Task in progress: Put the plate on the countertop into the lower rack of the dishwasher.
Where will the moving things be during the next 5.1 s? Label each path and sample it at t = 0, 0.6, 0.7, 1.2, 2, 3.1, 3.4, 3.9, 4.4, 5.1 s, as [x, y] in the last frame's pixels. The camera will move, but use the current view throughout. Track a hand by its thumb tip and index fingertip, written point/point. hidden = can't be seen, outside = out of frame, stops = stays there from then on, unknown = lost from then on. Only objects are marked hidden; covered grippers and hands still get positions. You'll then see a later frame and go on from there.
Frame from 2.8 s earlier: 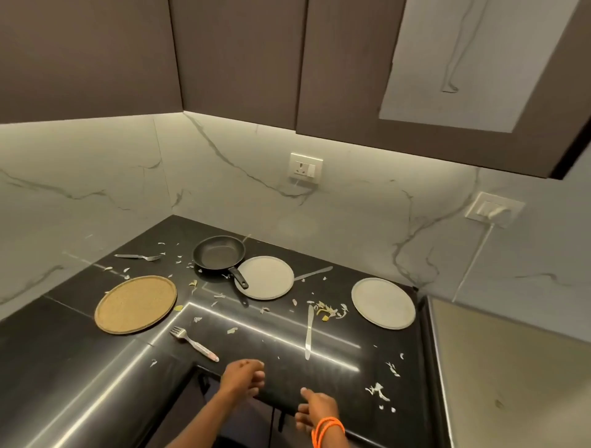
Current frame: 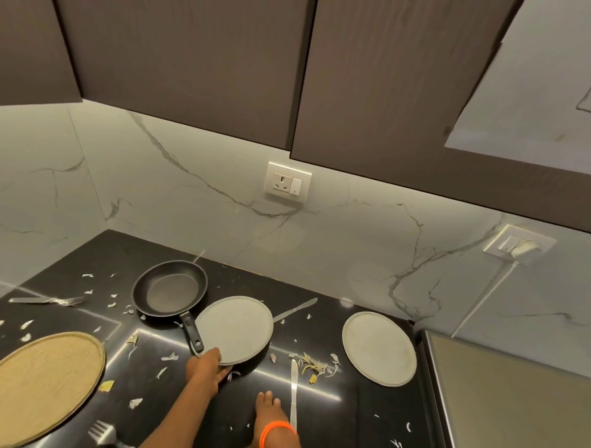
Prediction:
white round plate: hidden [267, 377] [288, 398] outside outside outside outside outside outside outside

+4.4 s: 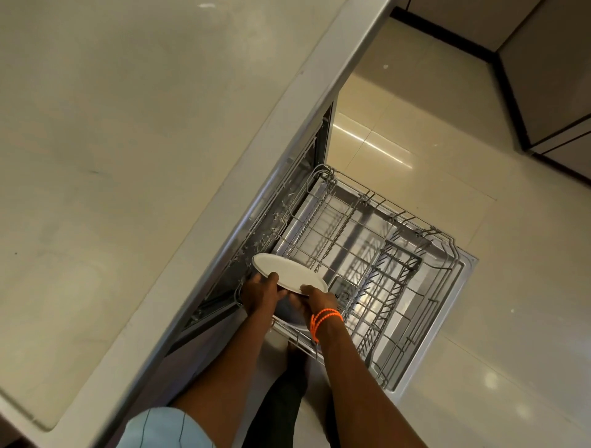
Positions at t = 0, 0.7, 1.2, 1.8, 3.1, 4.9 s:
white round plate: [290, 274] [302, 276] stops
left hand: [278, 279]/[268, 274] [279, 299]/[275, 296] [249, 367]/[252, 370] outside outside outside
right hand: [300, 290]/[309, 289] [298, 307]/[299, 307] [266, 377]/[259, 377] outside outside outside

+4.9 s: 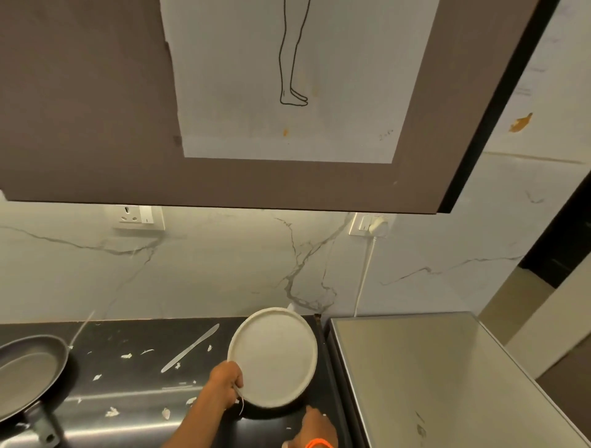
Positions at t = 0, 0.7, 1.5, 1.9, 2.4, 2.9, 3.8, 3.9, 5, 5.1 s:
white round plate: [272, 357] [318, 444] outside outside outside outside outside stops
left hand: [237, 394]/[243, 380] outside/[290, 430] outside outside outside outside outside outside outside outside
right hand: [293, 424]/[310, 407] outside outside outside outside outside outside outside outside outside

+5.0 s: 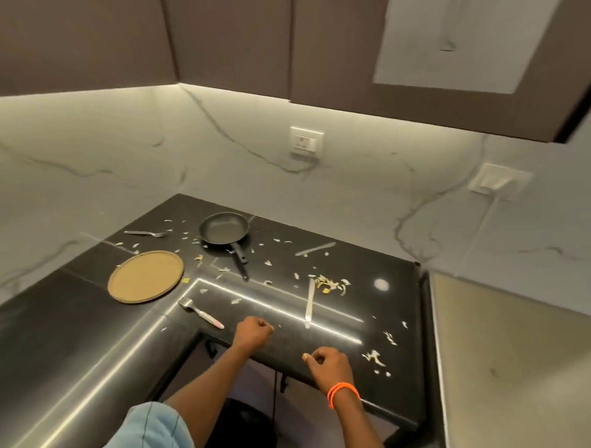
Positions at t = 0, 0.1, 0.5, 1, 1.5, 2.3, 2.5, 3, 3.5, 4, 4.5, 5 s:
tan speckled plate: [146, 276] [146, 276] [146, 276] [145, 274] [155, 283] [303, 276] [355, 304] outside outside outside outside outside
left hand: [268, 333]/[269, 342] [241, 323]/[244, 330] [162, 303]/[168, 309] [137, 296]/[126, 308] [133, 308]/[125, 306] [273, 293]/[273, 284] [315, 313]/[316, 306] [457, 439]/[464, 446] outside outside outside outside
right hand: [303, 359]/[310, 370] [282, 344]/[288, 352] [233, 321]/[249, 312] [213, 330]/[237, 305] [218, 330]/[237, 305] [326, 299]/[336, 304] [382, 322]/[384, 330] outside outside outside outside outside

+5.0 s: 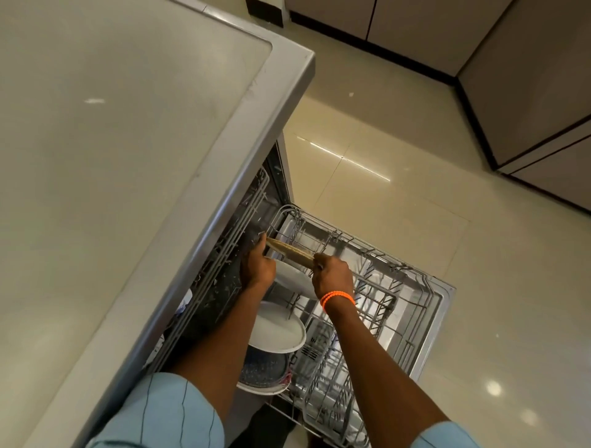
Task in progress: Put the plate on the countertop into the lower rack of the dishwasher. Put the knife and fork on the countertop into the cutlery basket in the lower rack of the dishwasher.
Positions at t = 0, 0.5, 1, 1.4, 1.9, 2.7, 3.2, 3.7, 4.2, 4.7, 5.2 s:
left hand: [266, 257]/[263, 231] [283, 270]/[278, 257] [274, 314]/[283, 307] outside unknown
right hand: [319, 264]/[313, 259] [322, 275]/[322, 261] [300, 343]/[310, 318] outside/[261, 444] outside unknown

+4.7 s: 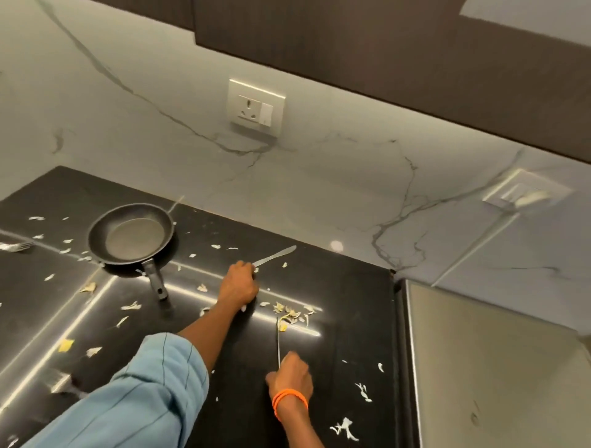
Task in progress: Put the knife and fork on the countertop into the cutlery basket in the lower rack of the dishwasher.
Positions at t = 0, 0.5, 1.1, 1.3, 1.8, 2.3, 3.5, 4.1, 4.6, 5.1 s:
silver table knife: [279, 356] [279, 351] [297, 357] [306, 374] [386, 437] outside outside hidden hidden hidden
silver table knife: [268, 259] [268, 272] [257, 275] [274, 283] [350, 349] outside outside hidden hidden hidden
left hand: [253, 283]/[253, 274] [263, 288]/[254, 269] [253, 284]/[251, 291] [267, 297]/[266, 306] [357, 366]/[360, 385] outside outside outside outside outside
right hand: [274, 374]/[282, 364] [273, 373]/[286, 363] [298, 381]/[298, 375] [315, 397]/[313, 394] outside outside outside outside outside outside

